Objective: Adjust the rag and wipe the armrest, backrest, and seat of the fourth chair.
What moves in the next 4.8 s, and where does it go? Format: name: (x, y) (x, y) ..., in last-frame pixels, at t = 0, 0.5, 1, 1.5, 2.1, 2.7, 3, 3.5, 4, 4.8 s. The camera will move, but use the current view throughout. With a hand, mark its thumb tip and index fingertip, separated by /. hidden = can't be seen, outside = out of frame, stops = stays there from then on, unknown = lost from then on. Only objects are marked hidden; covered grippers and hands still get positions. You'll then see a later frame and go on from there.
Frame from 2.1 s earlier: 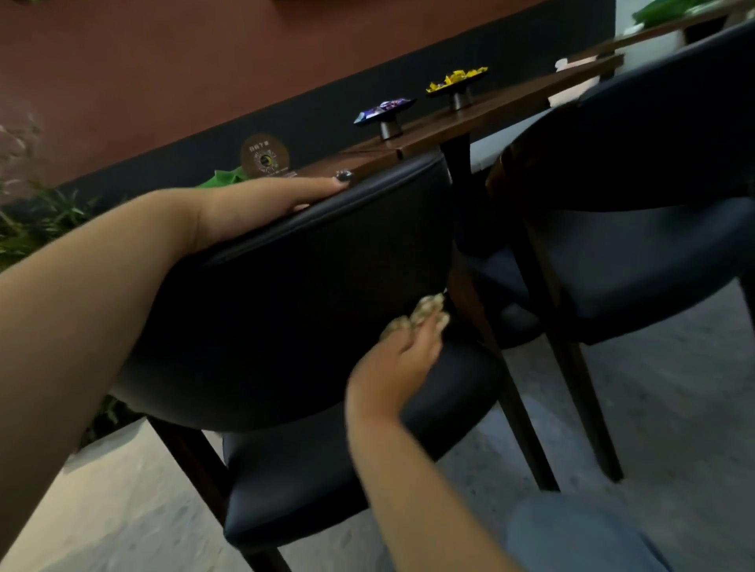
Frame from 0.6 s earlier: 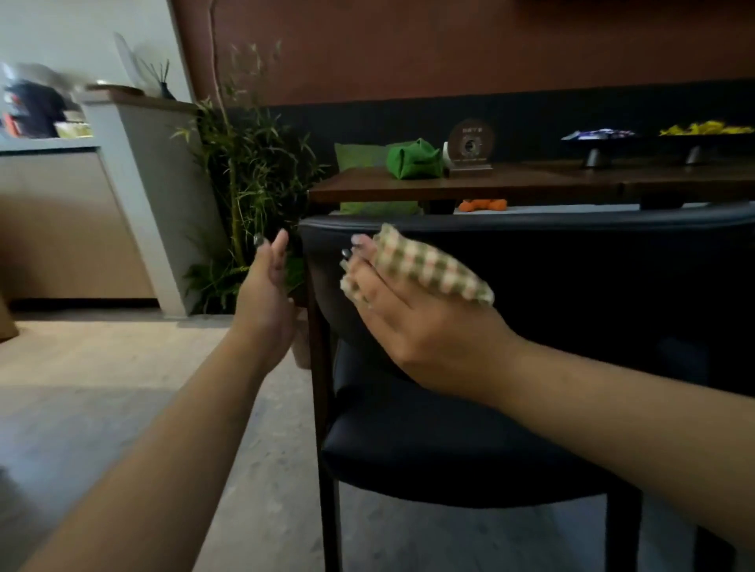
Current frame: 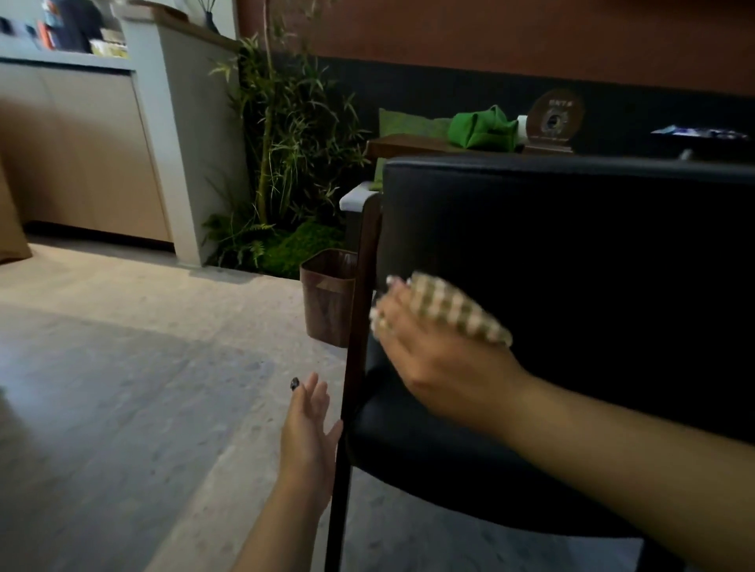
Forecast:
green and cream checkered rag: (442, 309) (369, 305) (376, 343) (385, 380) (394, 431) (717, 481) (712, 492) (574, 527) (683, 507) (414, 450)
left hand: (304, 379)/(321, 367) (337, 412)/(357, 402) (307, 423)/(334, 418) (309, 420)/(333, 409) (332, 434)/(372, 450) (432, 451)/(432, 452) (430, 452)/(438, 451) (436, 455)/(428, 457) (410, 513)/(425, 494) (401, 496)/(409, 476)
right hand: (400, 346)/(384, 306) (375, 311)/(367, 300) (335, 383)/(336, 377) (346, 396)/(348, 384) (381, 493)/(374, 483) (734, 471)/(731, 447) (738, 479)/(713, 471) (564, 534)/(558, 524) (657, 502)/(682, 505) (386, 477)/(365, 441)

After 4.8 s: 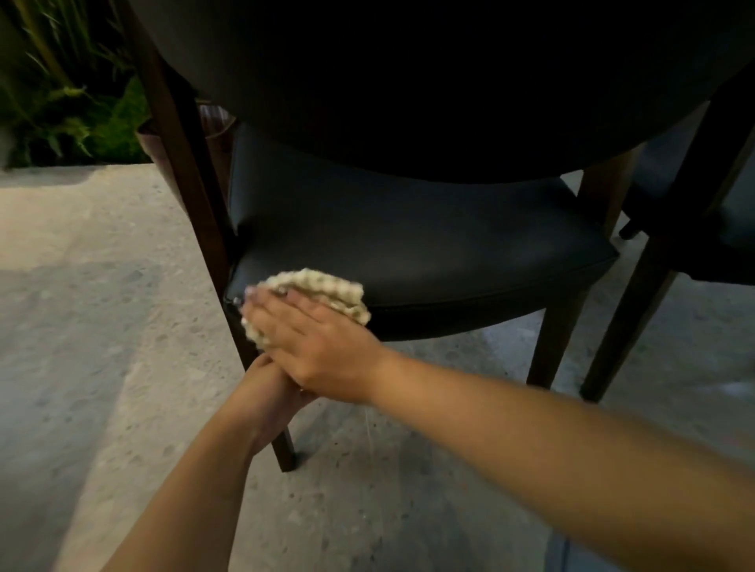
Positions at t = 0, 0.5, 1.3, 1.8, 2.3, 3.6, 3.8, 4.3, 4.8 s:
green and cream checkered rag: (309, 297) (470, 303) (593, 215) (549, 251) (287, 260) (586, 249) (587, 240) (649, 78) (603, 157)
left hand: (310, 350)/(317, 327) (305, 388)/(325, 337) (320, 373)/(325, 327) (322, 380)/(325, 324) (320, 358)/(332, 348) (536, 257)/(533, 233) stops
right hand: (279, 336)/(244, 306) (473, 338)/(441, 328) (592, 230)/(587, 220) (514, 258)/(510, 237) (235, 270)/(222, 253) (610, 226)/(594, 223) (604, 207)/(586, 215) (689, 19)/(651, 35) (599, 144)/(616, 136)

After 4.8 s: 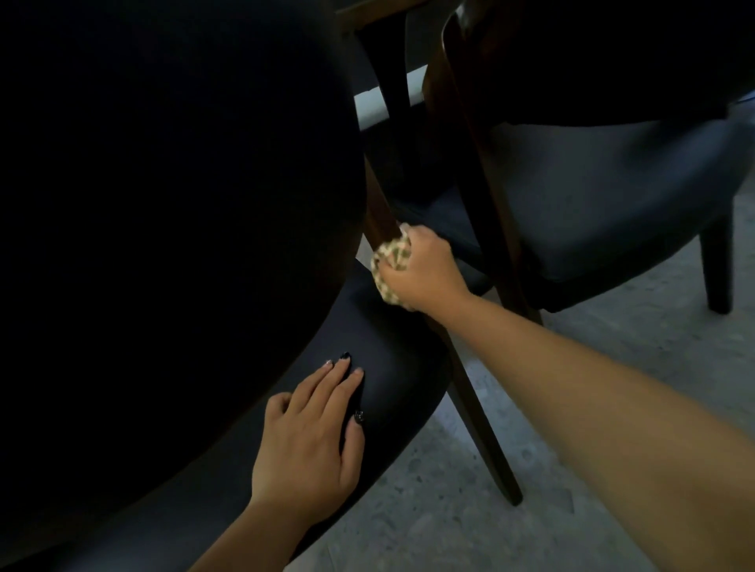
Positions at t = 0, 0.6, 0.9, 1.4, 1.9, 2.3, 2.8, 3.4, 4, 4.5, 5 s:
green and cream checkered rag: (392, 262) (421, 300) (384, 156) hidden (58, 190) outside outside (197, 327) (257, 402) outside (57, 299)
black padded chair with wooden armrests: (201, 389) (201, 389) (201, 389) (201, 389) (201, 389) (201, 389) (201, 389) (201, 389) (201, 389) (248, 522) (241, 483)
left hand: (355, 417)/(356, 380) (358, 414)/(355, 369) (347, 404)/(355, 336) unknown
right hand: (376, 258)/(395, 236) (421, 294)/(424, 304) (374, 157)/(358, 132) unknown

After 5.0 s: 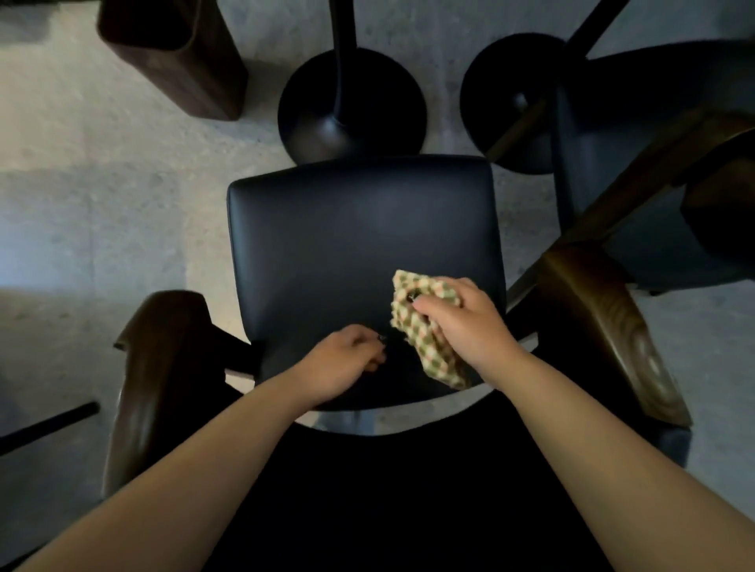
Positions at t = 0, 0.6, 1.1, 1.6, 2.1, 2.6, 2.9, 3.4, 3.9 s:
green and cream checkered rag: (425, 321) (361, 228) (375, 228) (372, 217) (365, 234) (391, 239) (373, 244) (550, 158) (513, 240)
left hand: (381, 339)/(385, 345) (338, 231)/(336, 230) (331, 225)/(299, 166) (341, 218)/(337, 229) (369, 249)/(362, 220) (369, 258)/(365, 227) (353, 265)/(353, 220) (331, 278)/(313, 255) (324, 245)/(314, 210)
right hand: (412, 295)/(410, 299) (384, 235)/(388, 209) (422, 189)/(415, 170) (413, 200)/(403, 197) (397, 225)/(386, 176) (398, 194)/(391, 182) (382, 262)/(381, 233) (517, 196)/(539, 179) (507, 252)/(523, 251)

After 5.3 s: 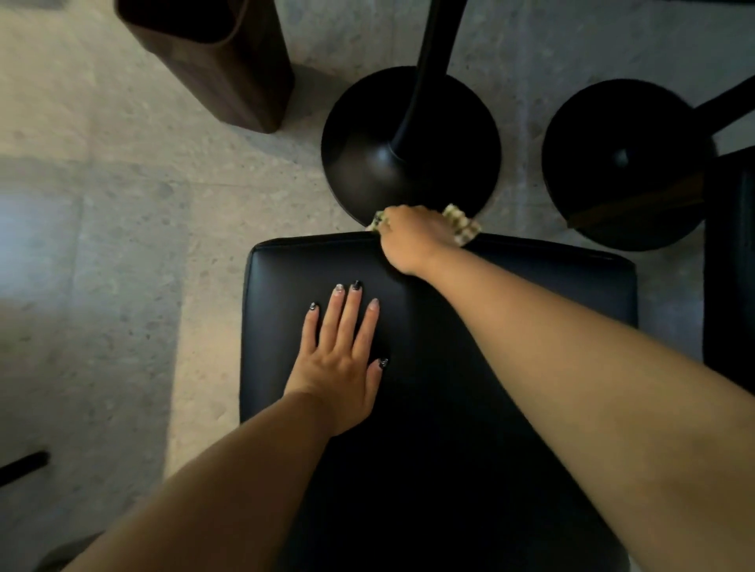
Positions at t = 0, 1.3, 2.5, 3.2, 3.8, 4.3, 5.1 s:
green and cream checkered rag: (434, 224) (247, 383) (476, 261) (622, 324) (312, 272) (400, 303) (510, 349)
left hand: (382, 352)/(367, 292) (138, 392)/(162, 357) (354, 410)/(383, 291) (310, 365)/(329, 263) (216, 367)/(226, 274) (261, 374)/(291, 281) (256, 368)/(294, 279)
right hand: (387, 222)/(388, 223) (240, 458)/(238, 451) (469, 290)/(452, 243) (593, 344)/(623, 303) (291, 302)/(283, 260) (395, 351)/(372, 304) (467, 382)/(495, 329)

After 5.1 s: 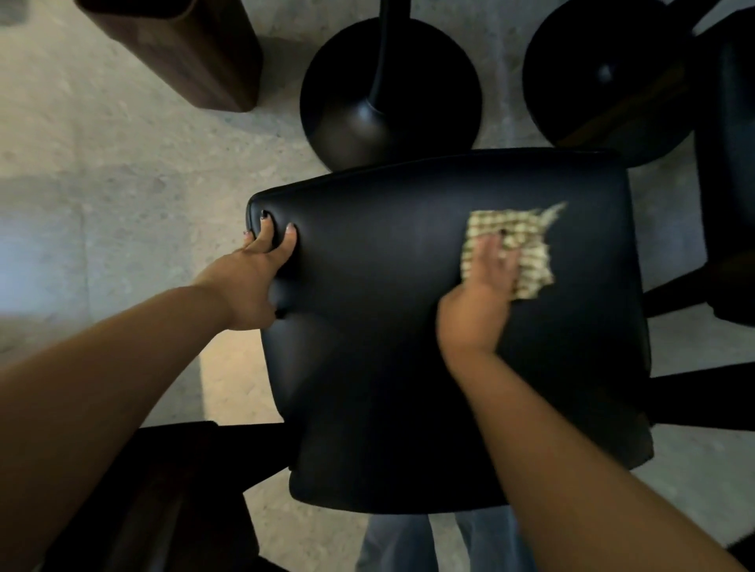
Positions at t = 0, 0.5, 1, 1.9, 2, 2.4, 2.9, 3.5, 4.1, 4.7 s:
green and cream checkered rag: (510, 251) (310, 269) (316, 390) (354, 454) (368, 493) (399, 175) (399, 386) (380, 385) (438, 208) (373, 442)
left hand: (273, 311)/(294, 222) (248, 296)/(288, 234) (290, 303)/(290, 222) (296, 320)/(286, 240) (301, 324)/(285, 240) (315, 326)/(282, 229) (317, 326)/(280, 229) (305, 325)/(280, 225) (304, 324)/(283, 224) (314, 324)/(279, 224)
right hand: (473, 291)/(493, 237) (320, 320)/(279, 290) (362, 389)/(321, 382) (400, 514)/(364, 494) (402, 522)/(362, 521) (439, 209)/(410, 161) (422, 439)/(382, 394) (396, 413)/(375, 370) (437, 192)/(448, 171) (402, 472)/(383, 462)

